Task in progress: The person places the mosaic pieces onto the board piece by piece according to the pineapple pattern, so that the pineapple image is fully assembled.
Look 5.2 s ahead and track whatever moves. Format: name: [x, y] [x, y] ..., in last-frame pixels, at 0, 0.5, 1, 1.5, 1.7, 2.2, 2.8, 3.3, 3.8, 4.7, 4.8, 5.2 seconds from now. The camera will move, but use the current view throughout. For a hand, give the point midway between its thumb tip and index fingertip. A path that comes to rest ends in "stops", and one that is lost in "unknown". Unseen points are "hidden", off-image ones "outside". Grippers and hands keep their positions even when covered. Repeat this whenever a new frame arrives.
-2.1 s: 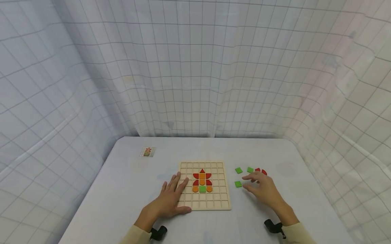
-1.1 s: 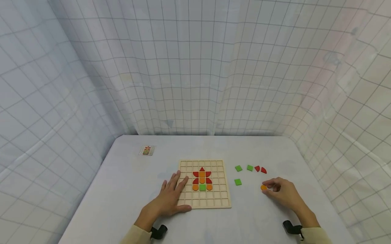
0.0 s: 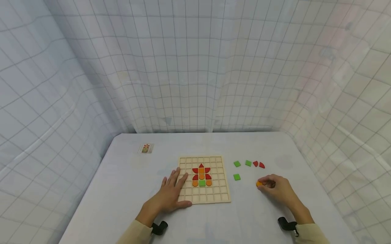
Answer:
orange round mosaic piece: [259, 184] [244, 183] [225, 185] [210, 188] [207, 190] [203, 191] stops
right hand: [252, 185] [237, 184] [219, 186] [203, 189] [200, 190] [197, 191] [196, 191] [208, 184] [226, 178] [230, 178] stops

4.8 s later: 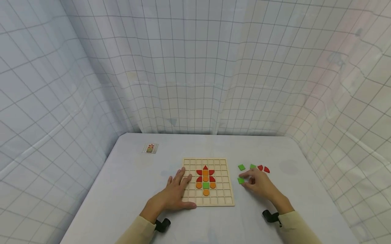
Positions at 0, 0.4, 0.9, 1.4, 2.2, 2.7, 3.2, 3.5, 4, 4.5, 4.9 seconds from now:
green square mosaic piece: [241, 180] [241, 181] [240, 181] [235, 184] [218, 194] [213, 193] stops
right hand: [235, 181] [235, 182] [233, 182] [228, 185] [211, 195] [207, 195] [205, 195] [207, 191] [220, 174] [228, 165] [229, 167]

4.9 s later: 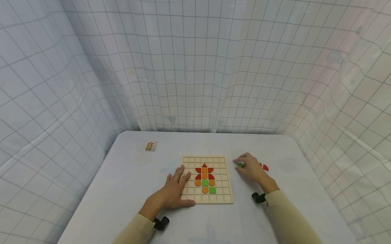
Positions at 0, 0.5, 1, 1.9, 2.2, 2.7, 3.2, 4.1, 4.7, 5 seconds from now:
green square mosaic piece: [240, 164] [238, 164] [238, 164] [221, 174] [214, 179] [204, 187] [199, 190] stops
right hand: [228, 165] [230, 165] [229, 164] [213, 175] [206, 181] [197, 189] [193, 193] [196, 185] [221, 171] [238, 165]

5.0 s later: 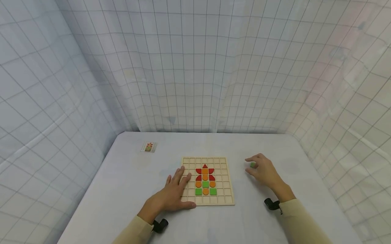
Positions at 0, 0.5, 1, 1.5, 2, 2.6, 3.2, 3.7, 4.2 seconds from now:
green square mosaic piece: [253, 165] [254, 165] [252, 167] [247, 169] [236, 176] [223, 185] [211, 198] [206, 200] [205, 200]
right hand: [239, 165] [245, 166] [245, 167] [241, 169] [229, 176] [215, 186] [204, 199] [201, 202] [199, 202]

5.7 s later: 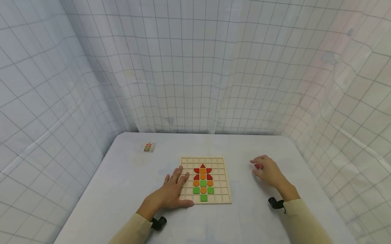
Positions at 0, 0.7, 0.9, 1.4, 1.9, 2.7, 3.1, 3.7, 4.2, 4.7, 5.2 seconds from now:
red quarter-circle mosaic piece: [258, 166] [257, 166] [257, 167] [255, 169] [244, 175] [222, 191] [217, 195] [213, 197] stops
right hand: [245, 167] [249, 167] [249, 168] [247, 171] [236, 176] [214, 192] [208, 198] [205, 200] [203, 199] [203, 199] [209, 192]

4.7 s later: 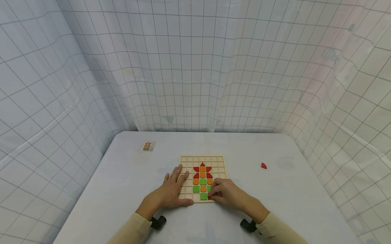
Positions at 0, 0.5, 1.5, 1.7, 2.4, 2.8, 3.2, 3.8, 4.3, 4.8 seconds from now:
red quarter-circle mosaic piece: [264, 166] [264, 166] [264, 166] [264, 166] [263, 165] [261, 167] [255, 168] [252, 173] [229, 177] [201, 192]
right hand: [203, 198] [210, 191] [242, 166] [248, 165] [253, 167] [251, 168] [246, 170] [244, 174] [221, 179] [193, 196]

